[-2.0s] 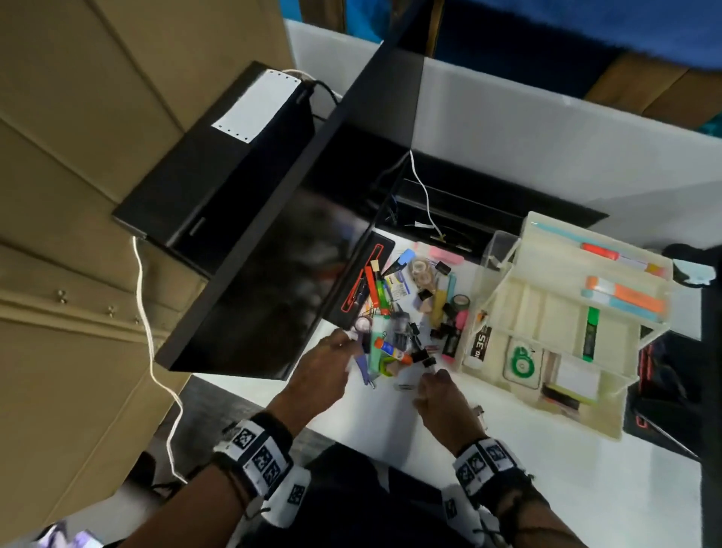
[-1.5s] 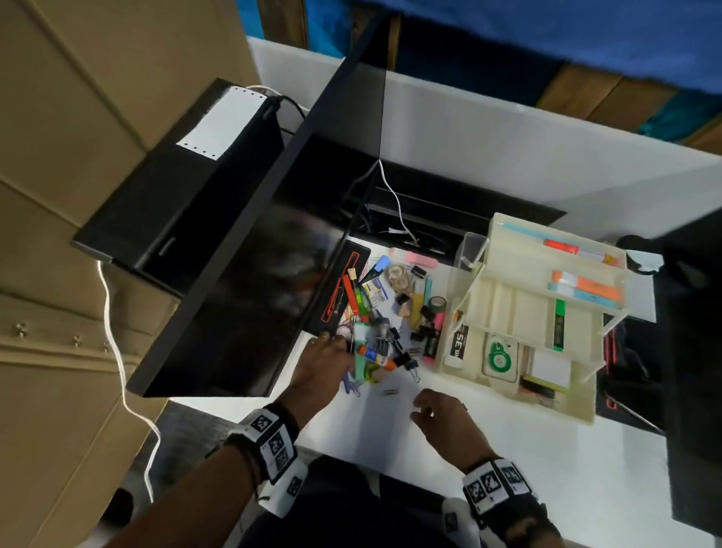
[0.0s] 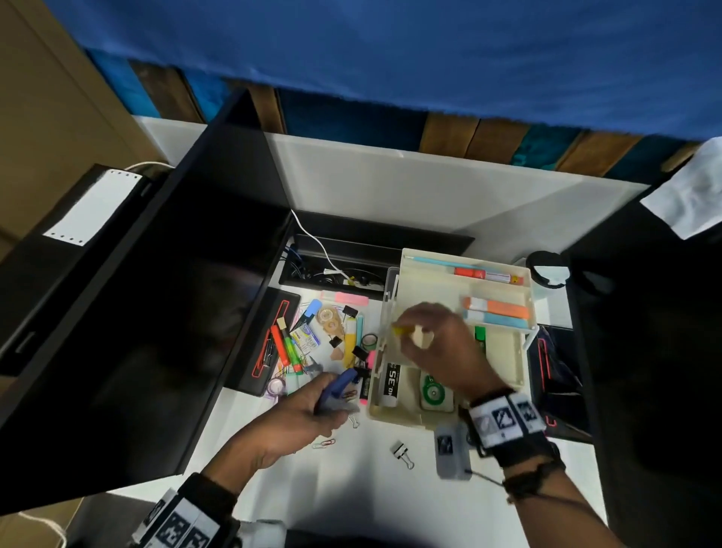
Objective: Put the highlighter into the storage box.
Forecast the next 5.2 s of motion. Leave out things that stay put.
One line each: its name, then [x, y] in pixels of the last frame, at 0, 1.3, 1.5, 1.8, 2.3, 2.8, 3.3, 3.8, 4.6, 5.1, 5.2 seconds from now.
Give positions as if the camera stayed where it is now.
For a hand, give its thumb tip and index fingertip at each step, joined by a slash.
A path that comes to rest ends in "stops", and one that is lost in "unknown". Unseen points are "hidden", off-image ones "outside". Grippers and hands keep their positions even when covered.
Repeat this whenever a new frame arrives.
blue stapler: [337, 391] [331, 402] [378, 412] [423, 419] [410, 386] [412, 379] [405, 376] [407, 370] stops
lilac highlighter: hidden [254, 433] [254, 433] [254, 433] [254, 433] [250, 435] [247, 437] [250, 431] [269, 404] [264, 397] [262, 397]
mint green highlighter: [291, 406] [291, 406] [291, 406] [291, 406] [291, 406] [291, 406] [291, 406] [291, 406] [290, 413] [290, 396] [286, 392]
orange and blue glue stick: [305, 408] [305, 408] [305, 408] [305, 408] [305, 408] [305, 408] [305, 408] [305, 408] [318, 402] [326, 397] [357, 402]
left hand: [348, 414]/[354, 381] [341, 420]/[347, 386] [377, 427]/[390, 395] [405, 433]/[408, 396] [343, 434]/[346, 409] [288, 446]/[289, 426] [270, 453]/[258, 423] [263, 438]/[248, 420] [299, 415]/[281, 411] [280, 408]/[270, 410] [277, 409]/[267, 414]
right hand: [403, 338]/[393, 327] [398, 365]/[400, 352] [394, 394]/[389, 395] [446, 407]/[438, 407] [426, 378]/[423, 377] [424, 372]/[423, 370] [410, 374]/[413, 371] [417, 378]/[413, 377] [316, 409]/[316, 399] [332, 416]/[328, 397] [361, 419]/[357, 401]

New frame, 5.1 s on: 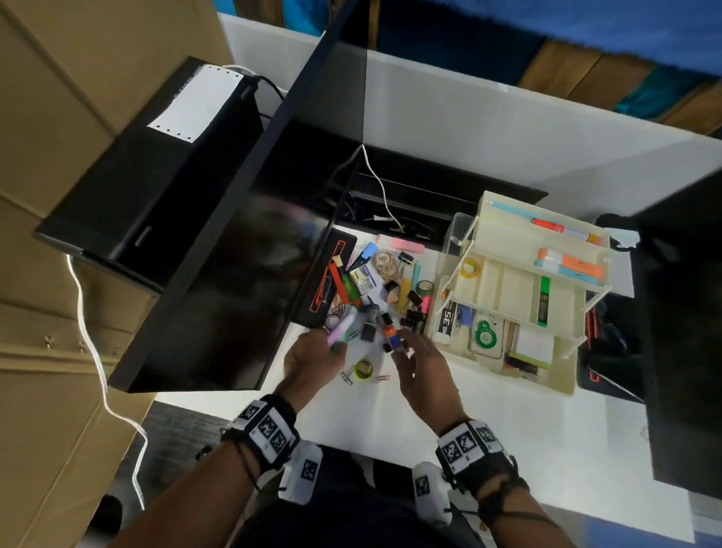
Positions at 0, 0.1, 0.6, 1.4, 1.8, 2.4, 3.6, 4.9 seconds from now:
lilac highlighter: [341, 327] [339, 326] [382, 324] [422, 326] [405, 322] [426, 311] [529, 227] [505, 250]
mint green highlighter: [351, 332] [347, 328] [393, 311] [430, 313] [416, 306] [458, 313] [602, 327] [567, 246]
orange and blue glue stick: [391, 334] [426, 340] [579, 355] [529, 342] [438, 344] [450, 351] stops
left hand: [343, 342]/[330, 344] [341, 342]/[328, 346] [384, 335]/[371, 336] [425, 338]/[408, 338] [412, 334]/[400, 331] [436, 325]/[427, 332] [509, 231]/[526, 217] [488, 238]/[488, 217]
right hand: [399, 352]/[395, 334] [430, 356]/[427, 339] [585, 371]/[577, 350] [539, 352]/[535, 343] [449, 343]/[445, 353] [479, 335]/[474, 326] [612, 328]/[591, 320] [603, 266]/[588, 267]

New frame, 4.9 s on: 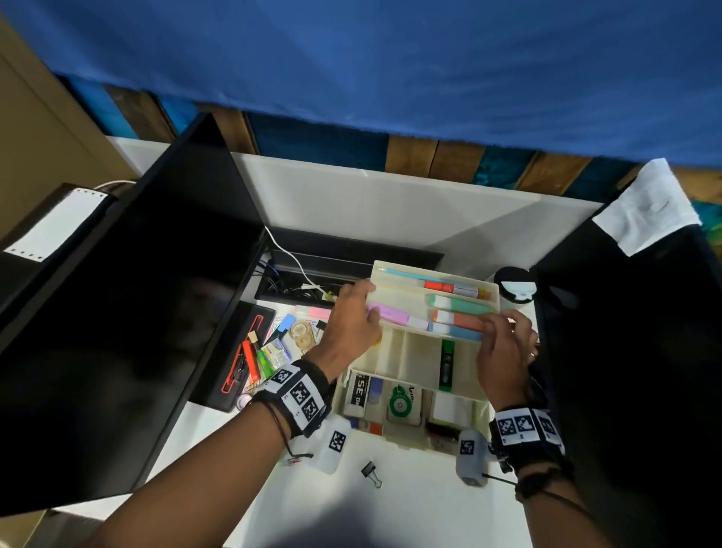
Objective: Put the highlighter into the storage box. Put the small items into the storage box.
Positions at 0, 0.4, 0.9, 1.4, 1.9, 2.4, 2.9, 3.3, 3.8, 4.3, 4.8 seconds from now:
round lime green sharpener: [275, 453] [275, 453] [275, 453] [277, 453] [299, 428] [324, 399] [410, 367] stops
black binder clip: [370, 471] [370, 471] [364, 472] [357, 473] [344, 463] [331, 453] stops
left hand: [375, 307]/[375, 286] [369, 313]/[375, 308] [247, 441]/[258, 429] [273, 472]/[283, 448] [282, 443]/[283, 423] [297, 426]/[302, 413] [300, 413]/[301, 396] [326, 431]/[326, 411] [382, 455]/[380, 432] [303, 448]/[308, 431] [306, 451]/[310, 437]
right hand: [490, 325]/[482, 325] [486, 330]/[482, 326] [316, 479]/[313, 455] [358, 484]/[359, 472] [288, 438]/[285, 440] [320, 408]/[328, 402] [410, 373]/[409, 365] [424, 386]/[419, 381] [381, 433]/[380, 433] [393, 424]/[389, 429] [391, 420]/[388, 423]

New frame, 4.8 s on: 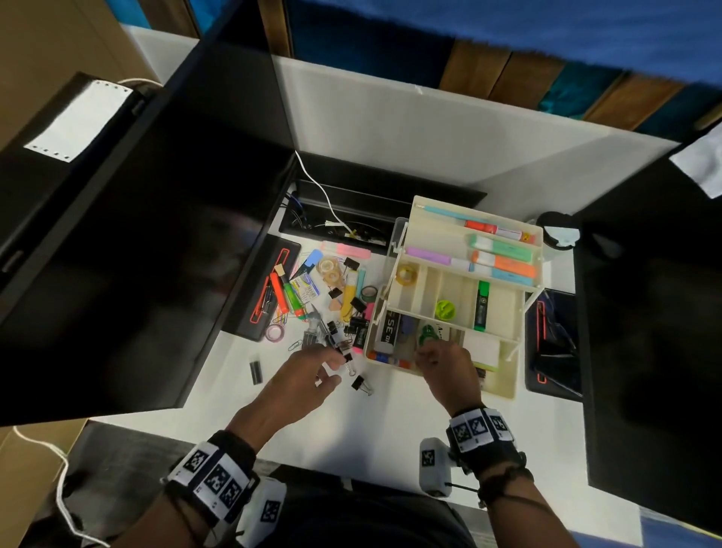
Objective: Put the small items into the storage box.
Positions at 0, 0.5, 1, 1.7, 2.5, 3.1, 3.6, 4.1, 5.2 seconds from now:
small black and yellow battery: [256, 372] [256, 372] [260, 370] [266, 368] [311, 347] [334, 355] [361, 357] hidden hidden
clear blue correction tape: hidden hidden hidden hidden [422, 336] [467, 292] [464, 302] stops
left hand: [340, 379]/[345, 367] [326, 378]/[331, 365] [272, 392]/[268, 362] [259, 375]/[256, 375] [300, 355]/[306, 346] [325, 361]/[338, 355] [350, 362]/[361, 354] [424, 375]/[431, 368] [337, 378]/[345, 370]
right hand: [422, 356]/[418, 359] [419, 359]/[428, 358] [430, 364]/[427, 365] [304, 338]/[311, 311] [420, 342]/[426, 336] [467, 310]/[473, 309] [449, 339]/[450, 332] [501, 387]/[489, 372] [481, 379]/[476, 384]

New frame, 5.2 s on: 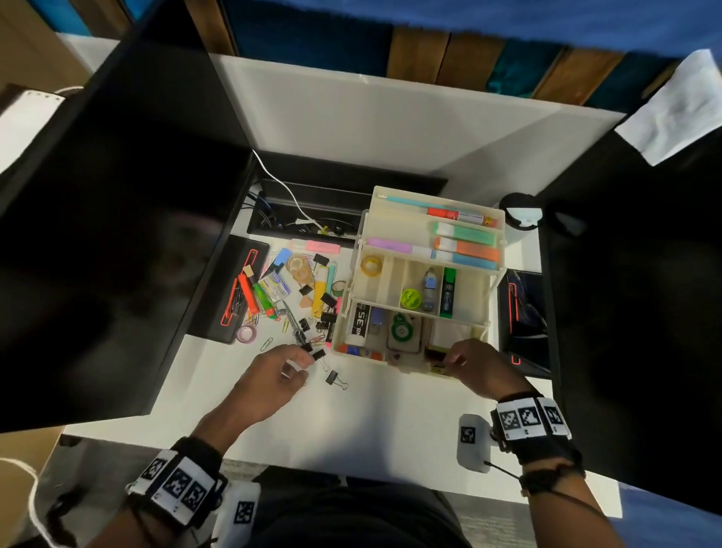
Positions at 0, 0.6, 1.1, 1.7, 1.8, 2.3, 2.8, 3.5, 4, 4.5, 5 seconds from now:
small black and yellow battery: hidden [480, 345] [442, 357] [448, 357] [448, 356] hidden hidden hidden hidden hidden hidden
black binder clip: [333, 379] [333, 379] [333, 379] [333, 379] [333, 379] [333, 379] [333, 379] [318, 354] [328, 370] [339, 385] [350, 383]
black binder clip: [318, 355] hidden hidden hidden hidden hidden hidden [298, 350] [286, 398] stops
left hand: [306, 374]/[312, 365] [338, 364]/[348, 355] [352, 368]/[362, 360] [338, 376]/[346, 367] [339, 376]/[347, 367] [341, 375]/[349, 367] [321, 375]/[328, 366] [272, 385]/[287, 363] [295, 360]/[300, 364] [299, 351]/[306, 349] [330, 368]/[339, 352]
right hand: [451, 364]/[447, 370] [491, 349]/[475, 339] [458, 366]/[440, 353] [463, 356]/[453, 346] [461, 359]/[456, 345] [437, 364]/[430, 361] [435, 360]/[425, 363] [324, 408]/[318, 355] [330, 385]/[322, 374] [331, 394]/[329, 382] [345, 368]/[337, 371]

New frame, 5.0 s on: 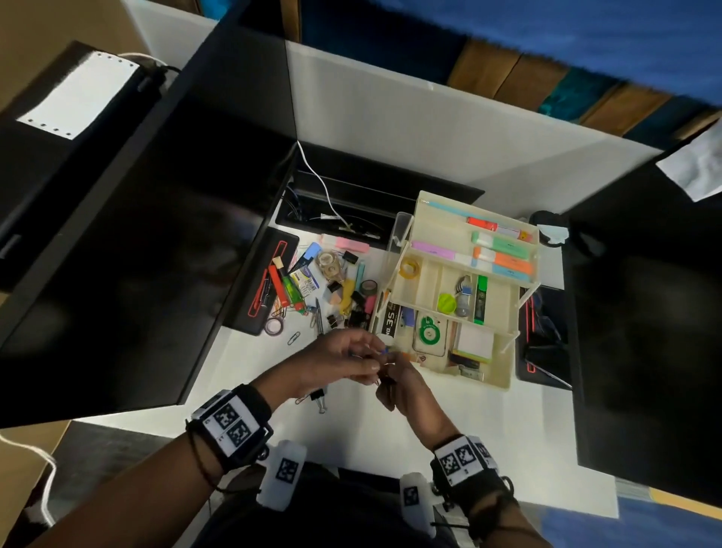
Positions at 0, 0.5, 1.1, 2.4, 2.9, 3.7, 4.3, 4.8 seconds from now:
black binder clip: [387, 382] [465, 359] [465, 362] [420, 356] [422, 356] hidden hidden hidden
black binder clip: [318, 395] [318, 395] [318, 395] [318, 395] [318, 395] [318, 395] [320, 392] [354, 395]
left hand: [376, 367]/[382, 351] [431, 345]/[425, 347] [421, 356]/[414, 344] [394, 332]/[380, 327] [391, 326]/[382, 323] [297, 353]/[294, 339] [289, 381]/[298, 358] [312, 352]/[328, 348]
right hand: [387, 368]/[376, 370] [476, 351]/[468, 355] [472, 361]/[467, 366] [425, 357]/[422, 364] [429, 358]/[425, 364] [401, 381]/[389, 378] [319, 396]/[319, 397] [351, 396]/[346, 392]

